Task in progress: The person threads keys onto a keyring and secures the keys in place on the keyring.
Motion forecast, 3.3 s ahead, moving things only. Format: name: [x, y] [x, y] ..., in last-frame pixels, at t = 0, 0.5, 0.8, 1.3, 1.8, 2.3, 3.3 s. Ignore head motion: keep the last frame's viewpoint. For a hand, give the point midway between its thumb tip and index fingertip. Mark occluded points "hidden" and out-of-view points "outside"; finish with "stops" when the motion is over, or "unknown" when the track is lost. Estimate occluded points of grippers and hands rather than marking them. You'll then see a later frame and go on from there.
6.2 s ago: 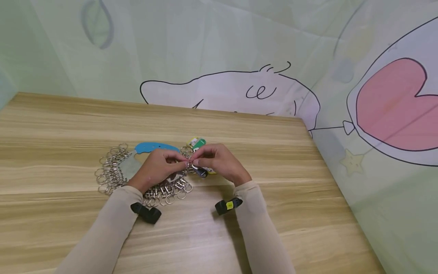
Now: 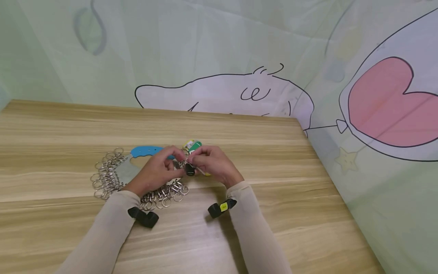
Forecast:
key with black tag: [190, 168] [195, 170] [197, 171] [197, 171] [197, 171] [198, 172] [206, 172]
right hand: [183, 160] [183, 161] [183, 161] [183, 162] [183, 163] [182, 164] [195, 167]

